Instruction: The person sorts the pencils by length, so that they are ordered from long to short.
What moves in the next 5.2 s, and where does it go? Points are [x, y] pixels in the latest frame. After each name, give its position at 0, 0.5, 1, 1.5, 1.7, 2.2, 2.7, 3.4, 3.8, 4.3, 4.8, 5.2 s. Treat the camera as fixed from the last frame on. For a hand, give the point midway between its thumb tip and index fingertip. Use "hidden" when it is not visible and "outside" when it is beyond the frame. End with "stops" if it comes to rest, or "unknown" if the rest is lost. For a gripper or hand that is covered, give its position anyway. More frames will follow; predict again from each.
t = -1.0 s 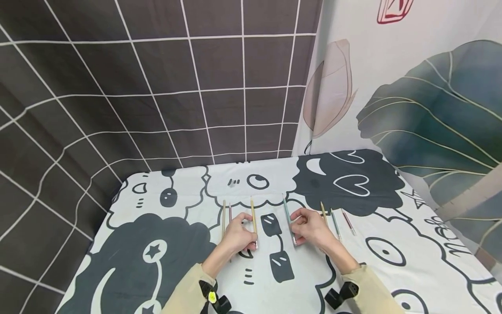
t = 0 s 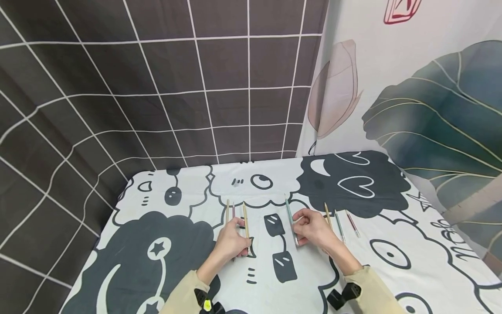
yellow pencil: [247, 228] [244, 229] [243, 231] [242, 232] [242, 232] [241, 231] [240, 232] stops
teal pencil: [292, 222] [290, 225] [289, 225] [284, 227] [281, 228] [269, 230] [261, 233] [254, 233] [249, 233] stops
left hand: [250, 236] [248, 238] [247, 238] [247, 238] [247, 239] [247, 242] [246, 243] stops
right hand: [298, 227] [297, 227] [296, 227] [292, 229] [288, 230] [277, 234] [269, 237] [262, 237] [258, 237] stops

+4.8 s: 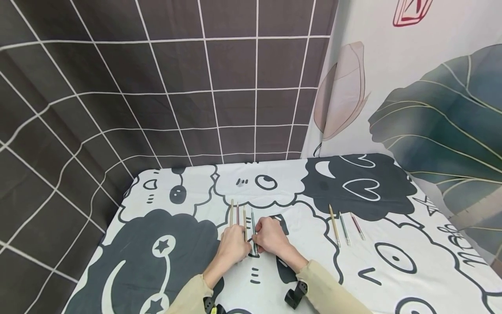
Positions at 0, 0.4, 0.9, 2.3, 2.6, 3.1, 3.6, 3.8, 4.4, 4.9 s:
teal pencil: [254, 233] [254, 234] [255, 233] [267, 223] stops
left hand: [249, 243] [248, 244] [248, 245] [264, 234] [272, 233] [279, 232] [285, 230] [289, 230] [301, 230] [309, 230]
right hand: [259, 237] [259, 237] [259, 237] [273, 233] [278, 231] [291, 231] [304, 232] [309, 231] [327, 232] [335, 231]

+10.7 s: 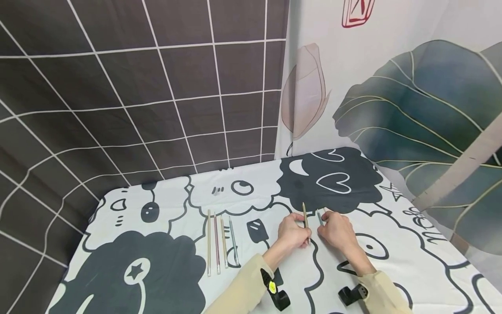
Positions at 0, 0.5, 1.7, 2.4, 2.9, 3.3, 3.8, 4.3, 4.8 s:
shorter yellow pencil: [306, 222] [303, 222] [283, 223] [269, 228] [262, 230] [257, 232] [253, 232] [248, 234] [246, 236]
short teal pencil: [322, 223] [318, 223] [299, 227] [291, 229] [287, 230] [284, 231] [280, 231] [276, 231] [275, 232]
left hand: [311, 229] [308, 229] [287, 229] [272, 233] [266, 235] [262, 236] [257, 237] [251, 239] [250, 240]
right hand: [328, 228] [325, 226] [306, 227] [297, 230] [293, 230] [289, 231] [286, 231] [282, 232] [280, 232]

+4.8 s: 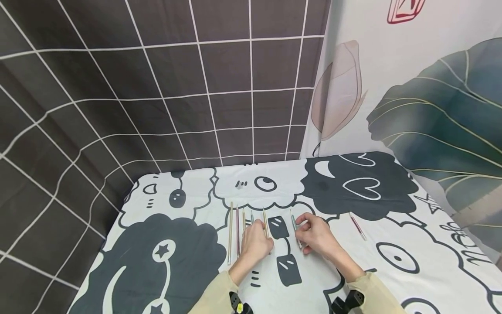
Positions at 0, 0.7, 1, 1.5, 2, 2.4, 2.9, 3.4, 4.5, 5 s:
short teal pencil: [296, 231] [295, 231] [292, 231] [285, 231] [276, 233] [273, 233] stops
right hand: [301, 232] [301, 232] [298, 231] [289, 232] [280, 233] [278, 234] [277, 234] [276, 233] [276, 233] [288, 228]

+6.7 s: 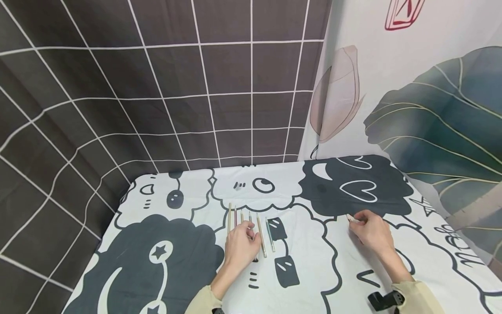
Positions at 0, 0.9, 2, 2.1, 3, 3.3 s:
short red pencil: [351, 221] [351, 221] [339, 228] [337, 228] [313, 231] [306, 232]
right hand: [360, 223] [360, 226] [344, 225] [341, 225] [317, 228] [311, 229]

